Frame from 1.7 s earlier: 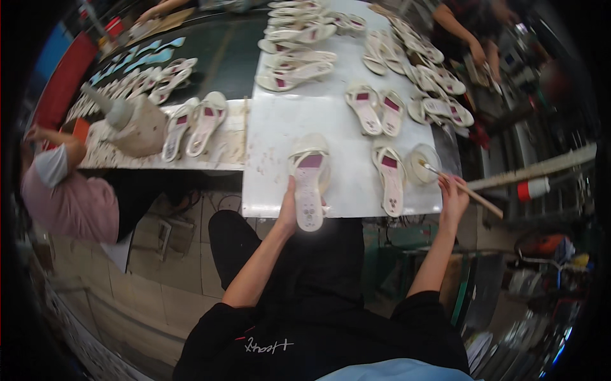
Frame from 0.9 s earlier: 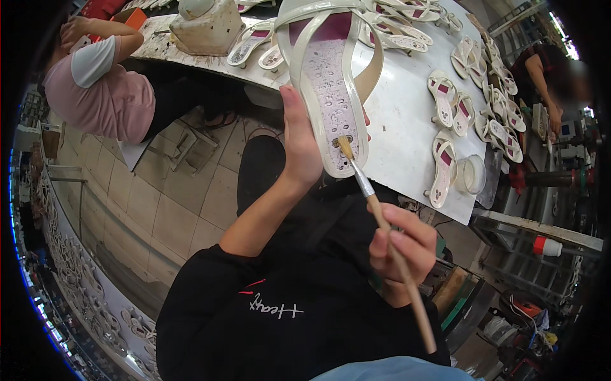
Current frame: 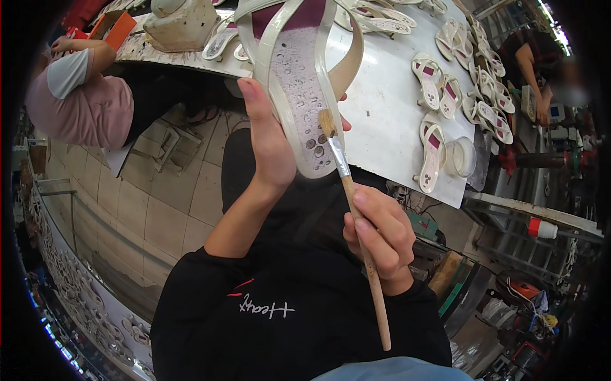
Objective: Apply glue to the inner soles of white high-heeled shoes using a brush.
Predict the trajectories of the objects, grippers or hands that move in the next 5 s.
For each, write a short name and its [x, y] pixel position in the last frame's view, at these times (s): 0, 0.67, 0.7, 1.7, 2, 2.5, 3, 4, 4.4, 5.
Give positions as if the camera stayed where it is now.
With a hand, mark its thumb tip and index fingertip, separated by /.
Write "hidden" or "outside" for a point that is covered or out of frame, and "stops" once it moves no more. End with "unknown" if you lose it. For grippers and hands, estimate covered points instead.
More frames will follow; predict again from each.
wooden-handled glue brush: [364, 231] [360, 233] [359, 233] [356, 240] [361, 243] [385, 231] [396, 207] [416, 199] [400, 184] [407, 174]
white high-heeled sandal: [299, 81] [286, 78] [284, 77] [268, 83] [267, 87] [279, 92] [290, 98] [320, 115] [337, 130] [338, 135]
left hand: [228, 86]/[324, 68] [216, 87]/[310, 63] [216, 86]/[310, 63] [206, 90]/[292, 66] [206, 92]/[290, 67] [215, 96]/[292, 64] [223, 107]/[293, 69] [259, 108]/[334, 98] [281, 123]/[341, 102] [269, 135]/[340, 107]
right hand: [349, 212]/[367, 217] [344, 212]/[361, 214] [343, 213]/[361, 213] [331, 212]/[349, 207] [329, 213]/[352, 205] [341, 197]/[362, 195] [357, 180]/[371, 183] [409, 183]/[422, 179] [377, 155]/[391, 148] [380, 134]/[393, 127]

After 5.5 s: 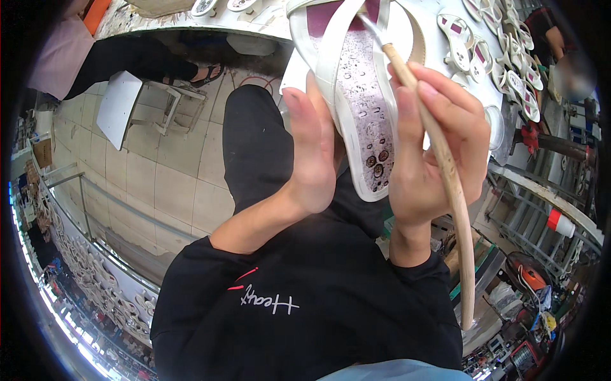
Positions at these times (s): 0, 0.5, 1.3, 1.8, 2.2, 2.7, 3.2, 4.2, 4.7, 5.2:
wooden-handled glue brush: [443, 157] [439, 159] [458, 166] [526, 176] [499, 171] [487, 167] [522, 191] [519, 171] [511, 175] [444, 231]
white high-heeled sandal: [359, 91] [354, 93] [352, 94] [357, 90] [328, 29] [303, 2] [290, 0] stops
white high-heeled sandal: [464, 126] [464, 126] [464, 126] [464, 126] [464, 126] [464, 126] [464, 126] [514, 111] [499, 44] [304, 1]
left hand: [248, 93]/[355, 54] [254, 90]/[356, 56] [235, 81]/[365, 56] [262, 47]/[390, 61] outside/[340, 25] outside [418, 73]/[410, 74] [428, 81]/[448, 116] [340, 24]/[420, 52] [216, 67]/[354, 24]
right hand: [409, 93]/[430, 88] [399, 96]/[420, 89] [433, 133]/[458, 126] [530, 219]/[534, 200] [505, 180]/[509, 174] [486, 159]/[490, 157] [521, 164]/[522, 168] [510, 150]/[509, 153] [511, 159]/[509, 161] [436, 240]/[468, 226]

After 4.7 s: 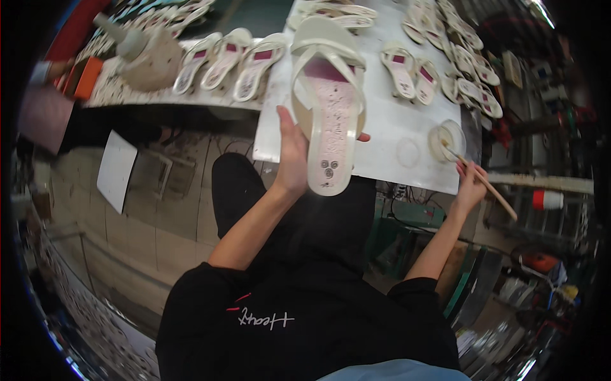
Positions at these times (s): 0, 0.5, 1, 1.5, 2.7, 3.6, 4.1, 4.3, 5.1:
wooden-handled glue brush: [480, 178] [376, 243] [329, 243] [330, 243] [328, 253] [361, 234] [363, 219] stops
white high-heeled sandal: [330, 107] [249, 115] [237, 115] [232, 113] [223, 116] [242, 122] [256, 124] [262, 124] [281, 134]
left hand: [275, 105]/[349, 104] [197, 157]/[285, 102] [193, 182]/[266, 101] [189, 180]/[254, 99] [184, 166]/[243, 100] [200, 169]/[263, 110] [214, 171]/[269, 111] [221, 172]/[272, 113] [231, 172]/[306, 134]
right hand: [476, 164]/[475, 166] [370, 251]/[397, 234] [316, 234]/[337, 234] [314, 229]/[333, 228] [305, 231]/[322, 225] [321, 204]/[338, 210] [325, 194]/[341, 199] [331, 191]/[348, 197] [343, 200]/[367, 191]

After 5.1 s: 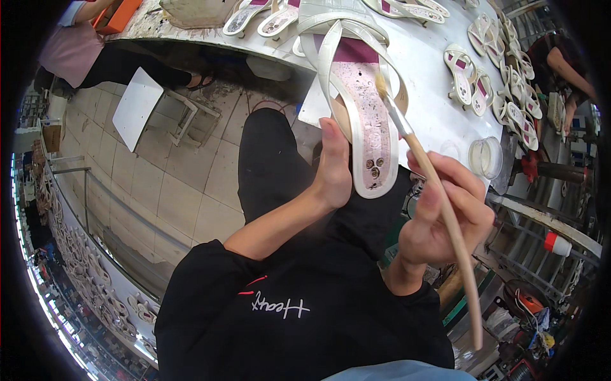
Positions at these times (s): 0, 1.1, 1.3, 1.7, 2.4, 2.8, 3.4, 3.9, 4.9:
wooden-handled glue brush: [447, 208] [441, 181] [414, 182] [419, 179] [478, 200] [473, 191] [507, 204] [507, 174] [502, 191]
white high-heeled sandal: [361, 95] [372, 107] [370, 106] [370, 102] [364, 79] [356, 40] [362, 37] stops
left hand: [302, 119]/[378, 104] [358, 168]/[389, 108] [357, 171]/[390, 118] [354, 165]/[391, 113] [340, 57]/[377, 75] [336, 19]/[359, 44] [320, 42]/[329, 43] [317, 76]/[322, 69] [433, 98]/[430, 92]
right hand: [431, 184]/[451, 181] [419, 144]/[437, 143] [395, 155]/[418, 151] [401, 149]/[421, 146] [483, 201]/[486, 197] [475, 181]/[477, 182] [509, 189]/[512, 191] [509, 168]/[515, 165] [505, 179]/[511, 175]

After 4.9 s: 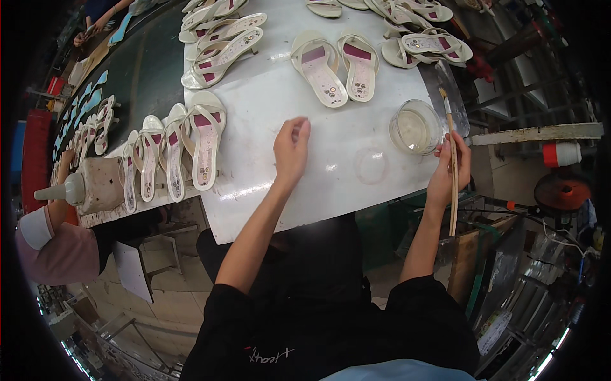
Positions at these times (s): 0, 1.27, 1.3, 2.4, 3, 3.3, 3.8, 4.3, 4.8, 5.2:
wooden-handled glue brush: [453, 160] [472, 168] [473, 169] [472, 154] [461, 178] [458, 182] [457, 190] [455, 189] [483, 205] [319, 353]
white high-heeled sandal: [319, 70] [310, 94] [309, 101] [281, 193] [234, 285] [222, 318] [208, 316] [208, 303] [196, 274] [187, 274]
left hand: [310, 127]/[307, 120] [288, 90]/[311, 94] [285, 96]/[311, 100] [248, 200]/[294, 190] [193, 254]/[262, 258] [182, 280]/[253, 293] [173, 311]/[249, 280] [174, 306]/[245, 277] [168, 294]/[222, 243] [167, 290]/[207, 236]
right hand: [449, 143]/[455, 132] [464, 154]/[468, 146] [466, 155]/[469, 147] [451, 138]/[455, 140] [445, 157]/[449, 161] [442, 160]/[446, 164] [442, 165]/[444, 169] [443, 164]/[445, 168] [481, 185]/[479, 188] [318, 363]/[343, 354]

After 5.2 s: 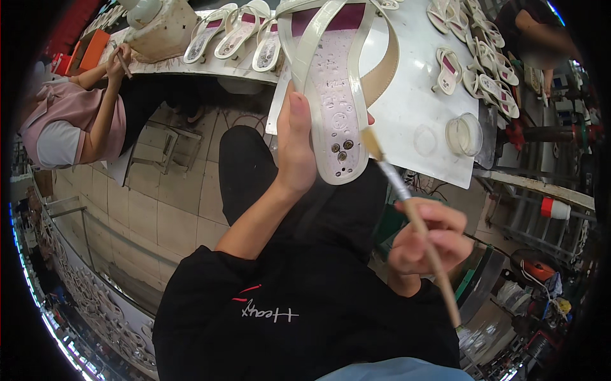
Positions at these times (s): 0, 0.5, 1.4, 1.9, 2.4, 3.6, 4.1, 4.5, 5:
wooden-handled glue brush: [420, 227] [380, 229] [375, 227] [369, 230] [370, 236] [408, 227] [421, 208] [432, 199] [414, 175]
white high-heeled sandal: [334, 84] [321, 83] [308, 81] [297, 77] [293, 77] [306, 91] [321, 99] [331, 108] [345, 123]
left hand: [278, 92]/[346, 81] [263, 108]/[331, 79] [252, 104]/[321, 76] [240, 98]/[305, 68] [244, 91]/[289, 69] [274, 104]/[304, 82] [291, 118]/[320, 95] [278, 118]/[334, 102] [306, 132]/[347, 121]
right hand: [417, 239]/[446, 227] [360, 223]/[390, 230] [357, 215]/[383, 216] [350, 216]/[375, 216] [347, 216]/[372, 212] [372, 187]/[388, 197] [395, 176]/[406, 188] [429, 181]/[432, 181] [391, 145]/[410, 143]

